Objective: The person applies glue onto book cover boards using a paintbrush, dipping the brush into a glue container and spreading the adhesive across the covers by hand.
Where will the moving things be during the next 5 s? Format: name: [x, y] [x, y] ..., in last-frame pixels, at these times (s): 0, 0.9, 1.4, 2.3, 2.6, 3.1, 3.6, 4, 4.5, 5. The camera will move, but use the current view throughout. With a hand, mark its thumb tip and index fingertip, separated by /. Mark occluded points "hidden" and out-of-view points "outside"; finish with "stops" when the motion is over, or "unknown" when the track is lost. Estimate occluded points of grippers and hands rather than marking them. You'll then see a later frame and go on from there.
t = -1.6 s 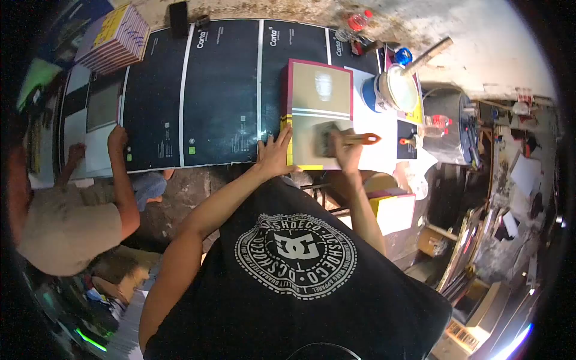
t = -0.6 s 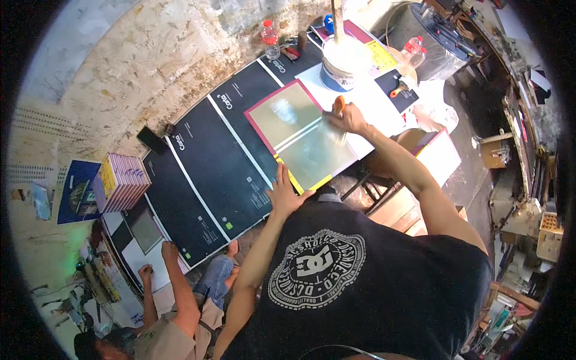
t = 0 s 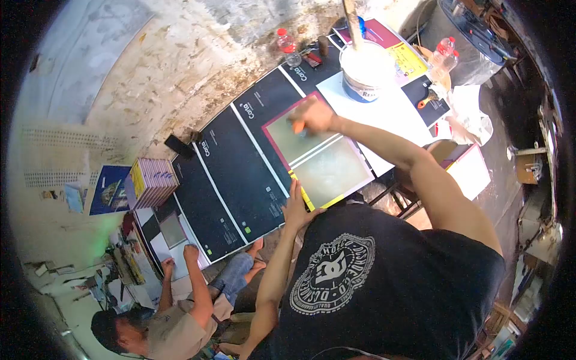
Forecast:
wide paintbrush with orange-tipped handle: [300, 122] [346, 110] [465, 188] [336, 167] [392, 157] [332, 138] [304, 65] [307, 61] [375, 51] [342, 125]
left hand: [325, 212]/[296, 181] [325, 211]/[299, 180] [324, 211]/[301, 181] [323, 215]/[305, 182] [321, 213]/[301, 180] [319, 215]/[299, 181] [313, 212]/[297, 180] [314, 203]/[299, 178] [365, 137]/[350, 127] [326, 185]/[304, 173]
right hand: [302, 129]/[293, 124] [335, 113]/[340, 107] [470, 181]/[466, 181] [338, 169]/[346, 169] [379, 156]/[388, 158] [328, 143]/[334, 136] [302, 76]/[300, 69] [302, 66]/[308, 60] [368, 44]/[369, 44] [338, 128]/[342, 125]

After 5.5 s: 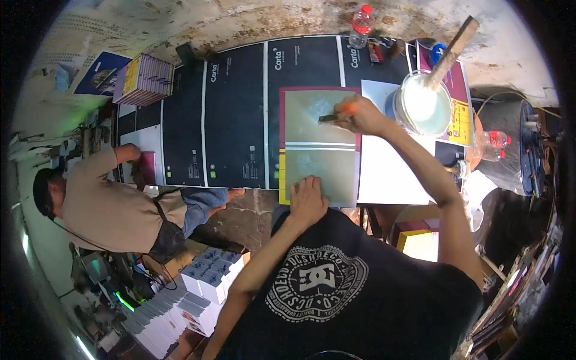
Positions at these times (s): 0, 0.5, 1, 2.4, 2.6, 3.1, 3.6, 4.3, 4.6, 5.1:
wide paintbrush with orange-tipped handle: [336, 115] [299, 69] [290, 77] [363, 174] [380, 220] [361, 225] [258, 131] [267, 122] [232, 127] [280, 148]
left hand: [325, 200]/[317, 181] [323, 202]/[315, 181] [323, 200]/[316, 180] [300, 194]/[297, 164] [298, 197]/[295, 165] [319, 99]/[320, 96] [354, 101]/[347, 97] [346, 104]/[339, 98] [344, 105]/[338, 99] [341, 110]/[337, 99]
right hand: [340, 115]/[343, 109] [293, 79]/[307, 74] [290, 83]/[299, 76] [365, 174]/[369, 178] [375, 210]/[378, 215] [357, 224]/[363, 221] [266, 130]/[265, 114] [269, 120]/[267, 104] [244, 130]/[242, 119] [276, 151]/[274, 135]

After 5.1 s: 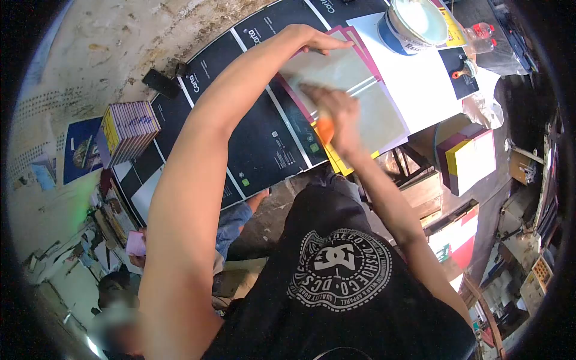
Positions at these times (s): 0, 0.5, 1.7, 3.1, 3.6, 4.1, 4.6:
wide paintbrush with orange-tipped handle: [318, 108] [322, 101] [352, 184] [367, 202] [376, 195] [398, 173] [417, 159]
left hand: [354, 47]/[338, 43] [355, 57]/[339, 49] [354, 68]/[339, 57] [353, 70]/[338, 59] stops
right hand: [314, 113]/[304, 96] [321, 114]/[311, 96] [354, 185]/[339, 177] [367, 194]/[352, 184] [378, 193]/[363, 184] [398, 170]/[384, 162] [419, 160]/[406, 152]

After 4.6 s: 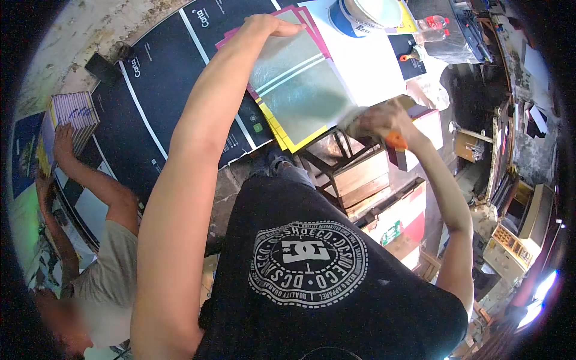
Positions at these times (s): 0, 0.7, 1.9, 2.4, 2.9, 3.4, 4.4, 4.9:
wide paintbrush with orange-tipped handle: [371, 129] [427, 203] [307, 40] [390, 126] [421, 159] [421, 5] outside outside
grey book cover board with maroon and yellow edges: [292, 76] [290, 73] [257, 78] [264, 71] [183, 124] [160, 143] [131, 191] [131, 191]
left hand: [300, 42]/[284, 35] [248, 81]/[243, 82] [231, 92]/[234, 93] [226, 94]/[229, 94] [147, 149]/[150, 149] [145, 168]/[142, 165] [250, 193]/[248, 194] [300, 139]/[272, 102]
right hand: [372, 130]/[359, 122] [429, 202]/[429, 197] [304, 33]/[311, 33] [391, 118]/[390, 122] [432, 158]/[426, 155] [426, 1]/[428, 3] outside [310, 4]/outside

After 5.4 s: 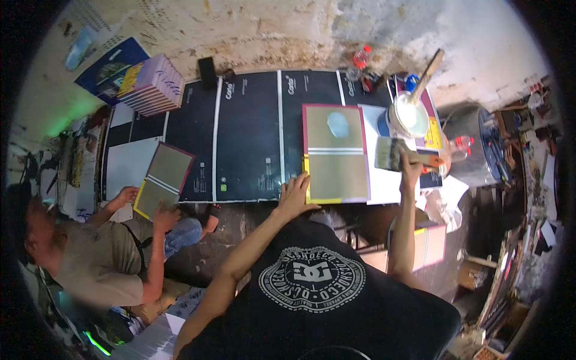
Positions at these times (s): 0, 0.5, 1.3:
wide paintbrush with orange-tipped handle: [405, 157] [344, 173] [380, 183]
right hand: [398, 150]/[399, 148] [346, 175]/[347, 171] [373, 178]/[376, 181]

